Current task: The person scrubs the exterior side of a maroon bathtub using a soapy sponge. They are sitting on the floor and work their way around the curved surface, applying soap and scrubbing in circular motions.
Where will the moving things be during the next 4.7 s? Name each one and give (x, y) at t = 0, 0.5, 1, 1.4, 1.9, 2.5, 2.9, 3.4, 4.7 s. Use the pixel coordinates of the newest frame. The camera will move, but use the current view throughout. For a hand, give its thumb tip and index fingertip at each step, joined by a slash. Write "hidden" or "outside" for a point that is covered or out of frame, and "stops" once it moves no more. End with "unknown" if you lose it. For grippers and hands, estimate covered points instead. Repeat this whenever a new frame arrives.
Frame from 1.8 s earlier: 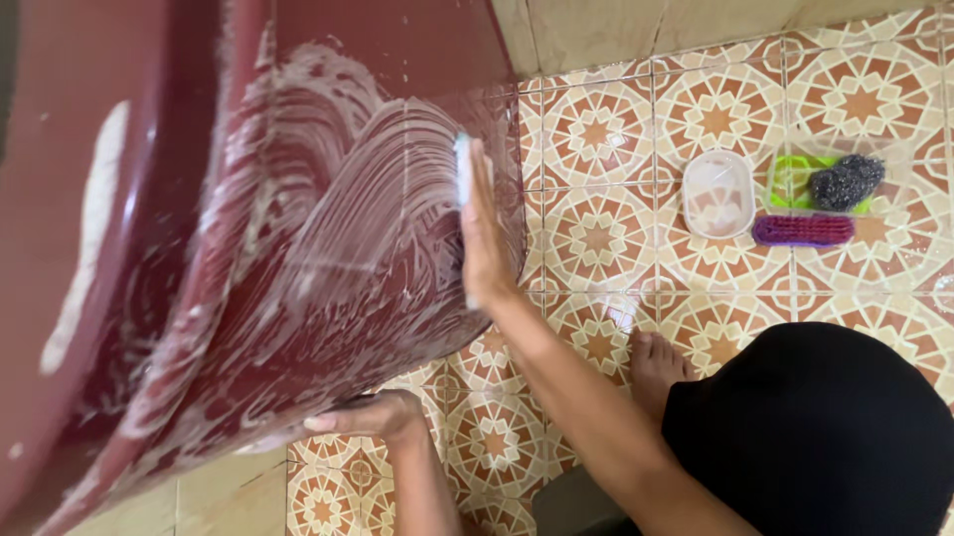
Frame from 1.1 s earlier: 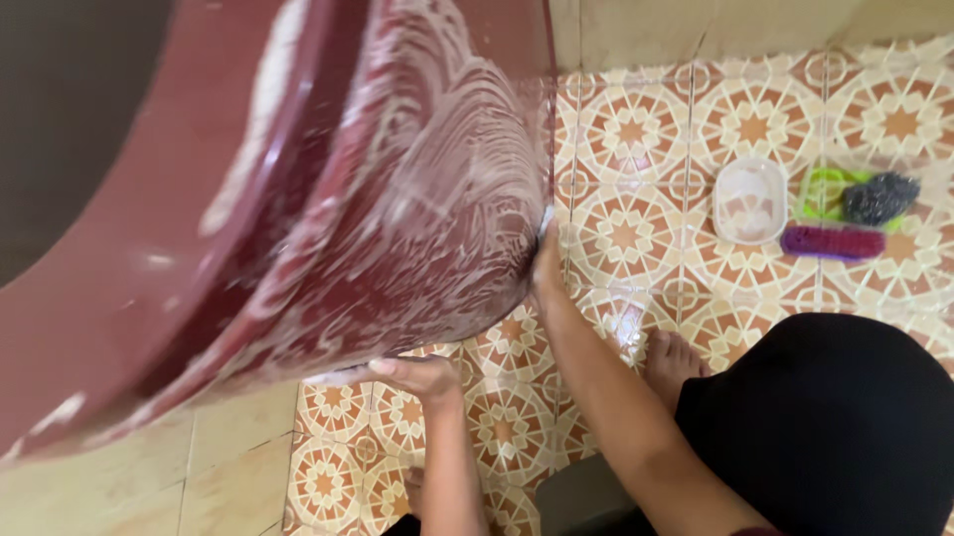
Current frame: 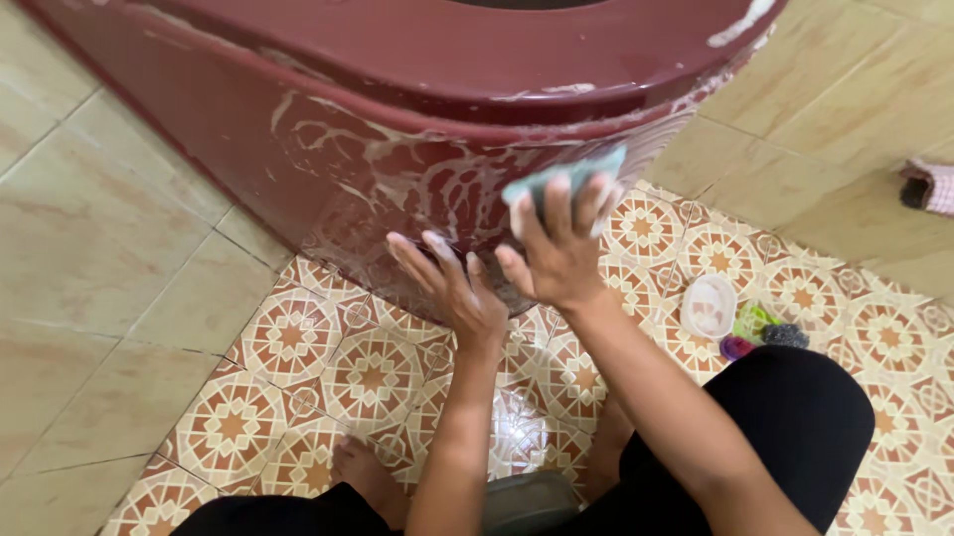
blue-green scouring sponge: (563, 186) (556, 170) (591, 158) (489, 185) (511, 158) (419, 229) (464, 237) (430, 178) (556, 238)
left hand: (473, 257)/(425, 229) (469, 252)/(419, 223) (464, 256)/(411, 225) (451, 266)/(396, 233) (562, 195)/(536, 158) (479, 254)/(397, 229) (524, 265)/(466, 230) (514, 226)/(422, 181) (475, 257)/(430, 232)
right hand: (507, 254)/(529, 197) (498, 245)/(507, 183) (500, 232)/(534, 169) (509, 258)/(496, 198) (653, 163)/(677, 110) (572, 232)/(625, 183) (570, 233)/(619, 180) (570, 228)/(624, 174) (502, 279)/(522, 242)

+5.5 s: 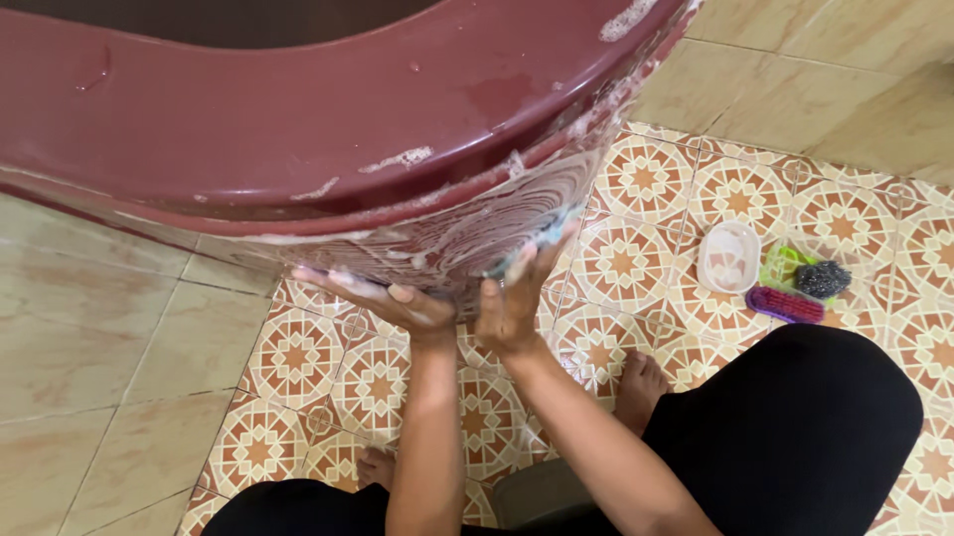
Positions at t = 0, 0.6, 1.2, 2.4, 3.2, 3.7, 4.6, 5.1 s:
blue-green scouring sponge: (537, 246) (548, 249) (529, 263) (513, 222) (508, 237) (534, 236) (527, 256) (547, 252)
left hand: (397, 293)/(326, 277) (398, 296)/(335, 280) (416, 289)/(337, 286) (400, 291)/(342, 269) (446, 267)/(386, 298) (405, 303)/(341, 286) (437, 291)/(362, 292) (414, 303)/(350, 294)
right hand: (486, 285)/(516, 249) (515, 274)/(557, 235) (481, 299)/(531, 259) (447, 272)/(468, 225) (461, 284)/(487, 244) (486, 284)/(528, 247) (484, 301)/(526, 257) (525, 272)/(552, 242)

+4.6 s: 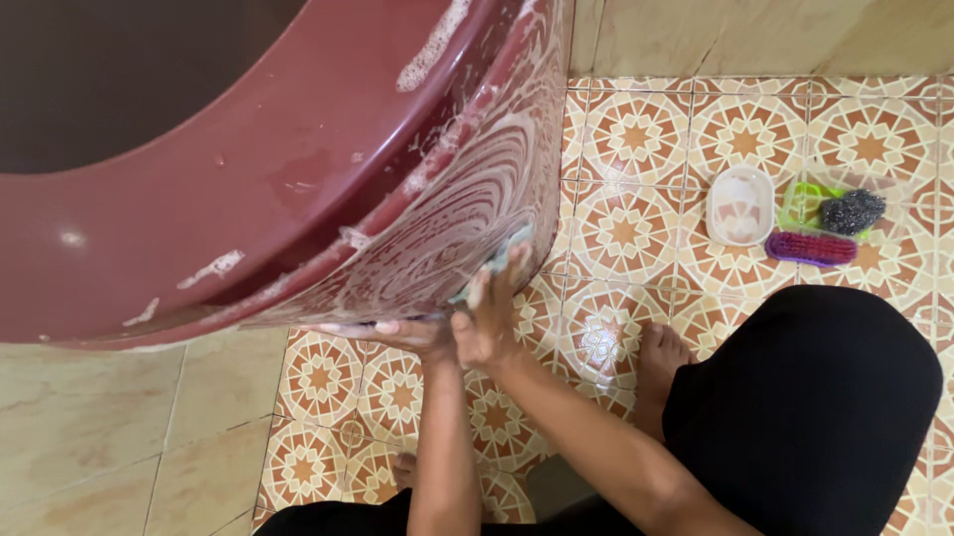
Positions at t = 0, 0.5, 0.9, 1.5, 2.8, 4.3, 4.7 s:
blue-green scouring sponge: (499, 261) (527, 248) (536, 257) (554, 238) (522, 270) (483, 254) (480, 219)
left hand: (410, 314)/(333, 329) (394, 326)/(330, 328) (388, 332)/(325, 324) (396, 328)/(345, 330) (384, 331)/(324, 334) (355, 310)/(277, 309) (354, 309)/(275, 305)
right hand: (465, 313)/(496, 264) (505, 274)/(534, 235) (525, 268)/(534, 248) (554, 241)/(541, 228) (522, 265)/(501, 253) (448, 311)/(475, 256) (449, 282)/(470, 235)

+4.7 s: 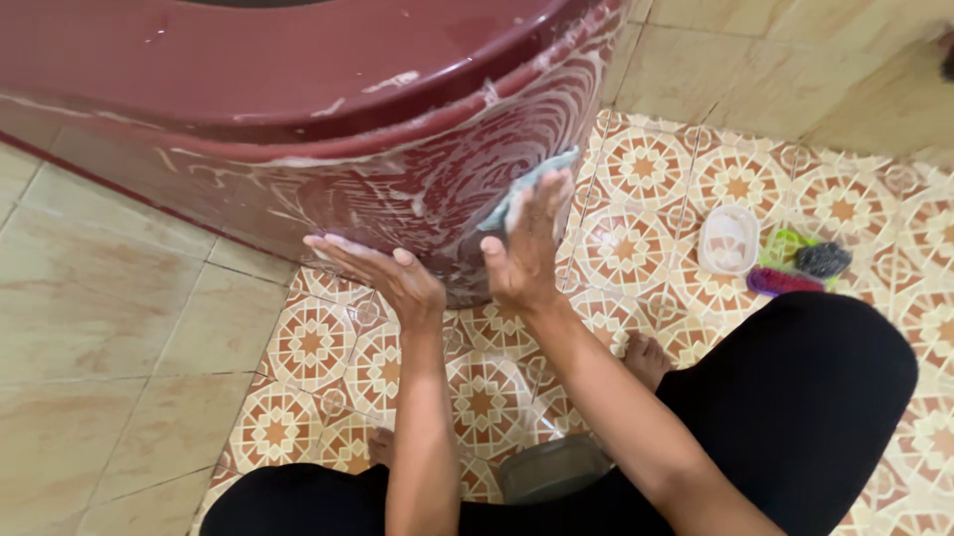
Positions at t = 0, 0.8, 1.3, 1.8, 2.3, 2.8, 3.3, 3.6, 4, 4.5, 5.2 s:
blue-green scouring sponge: (525, 191) (472, 200) (461, 218) (437, 177) (449, 164) (324, 215) (320, 221) (389, 201) (352, 234) (404, 262) (395, 263)
left hand: (399, 252)/(328, 237) (394, 251)/(321, 234) (389, 257)/(320, 239) (353, 240)/(292, 229) (476, 196)/(463, 157) (389, 232)/(308, 215) (376, 233)/(290, 215) (438, 225)/(379, 200) (396, 247)/(328, 232) (443, 266)/(393, 254) (433, 269)/(376, 256)
right hand: (484, 248)/(517, 200) (423, 255)/(434, 206) (420, 259)/(421, 211) (449, 254)/(440, 188) (560, 205)/(543, 151) (528, 207)/(542, 127) (522, 213)/(537, 120) (523, 215)/(541, 123) (522, 215)/(530, 129) stops

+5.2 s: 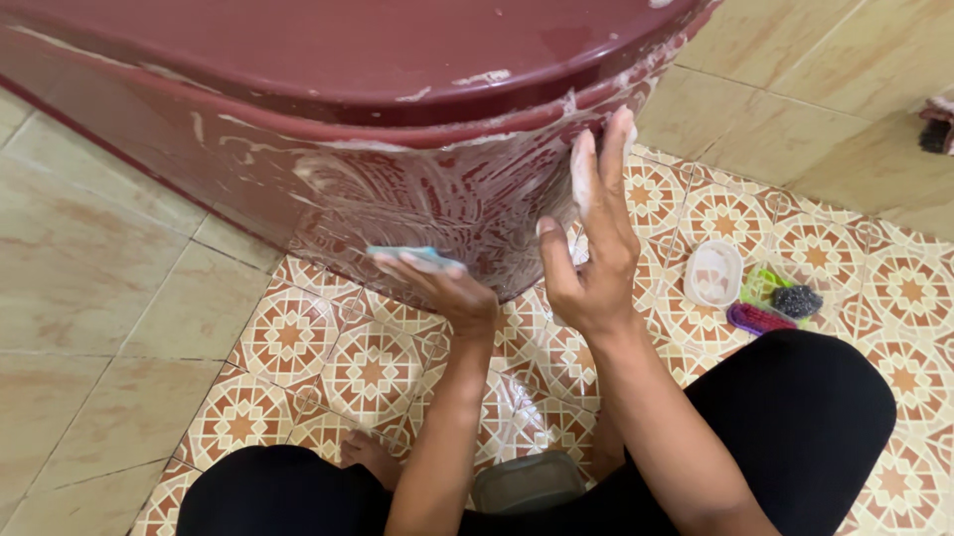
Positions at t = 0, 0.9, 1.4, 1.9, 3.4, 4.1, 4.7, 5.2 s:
blue-green scouring sponge: (414, 258) (375, 247) (493, 252) (477, 264) (486, 264) (438, 279) (383, 268) (399, 263)
left hand: (451, 268)/(396, 248) (413, 258)/(350, 239) (513, 262)/(493, 243) (505, 269)/(474, 257) (512, 273)/(482, 262) (480, 281)/(420, 280) (409, 279)/(367, 269) (453, 284)/(376, 259)
right hand: (556, 217)/(586, 135) (579, 205)/(609, 138) (606, 200)/(624, 135) (610, 200)/(617, 142) (598, 203)/(620, 138) (588, 201)/(616, 137) (590, 203)/(628, 143) (557, 219)/(615, 176)

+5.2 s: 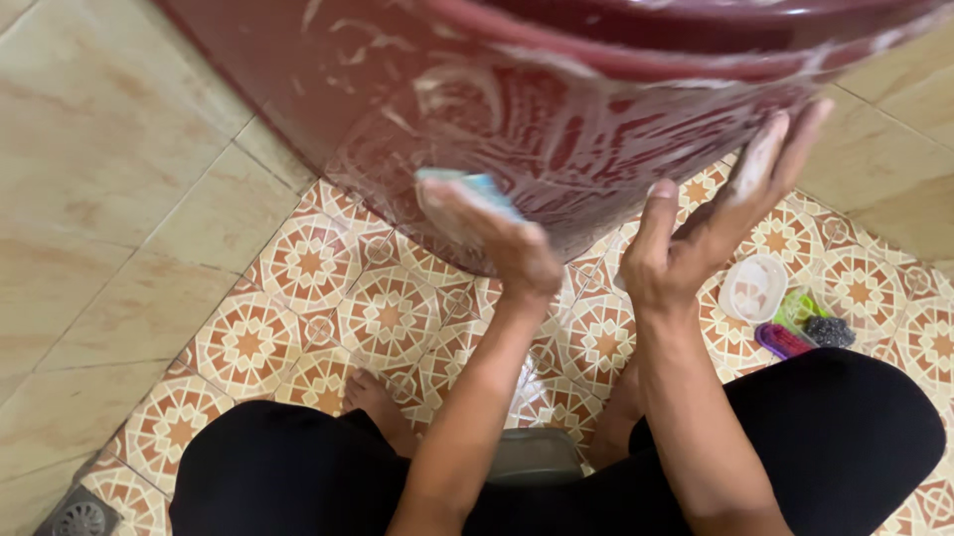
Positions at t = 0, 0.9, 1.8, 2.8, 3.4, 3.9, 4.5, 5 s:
blue-green scouring sponge: (474, 194) (481, 42) (404, 66) (428, 163) (385, 130) (415, 121) (449, 147) (400, 184)
left hand: (529, 229)/(447, 185) (539, 87)/outside (445, 109)/(369, 45) (446, 163)/(396, 140) (418, 145)/(355, 114) (457, 149)/(382, 111) (469, 170)/(417, 129) (407, 181)/(383, 187)
right hand: (671, 180)/(777, 140) (544, 149)/(515, 145) (552, 191)/(521, 193) (530, 196)/(500, 189) (584, 139)/(549, 155) (569, 158)/(533, 168) (559, 164)/(523, 171) (543, 179)/(514, 180)

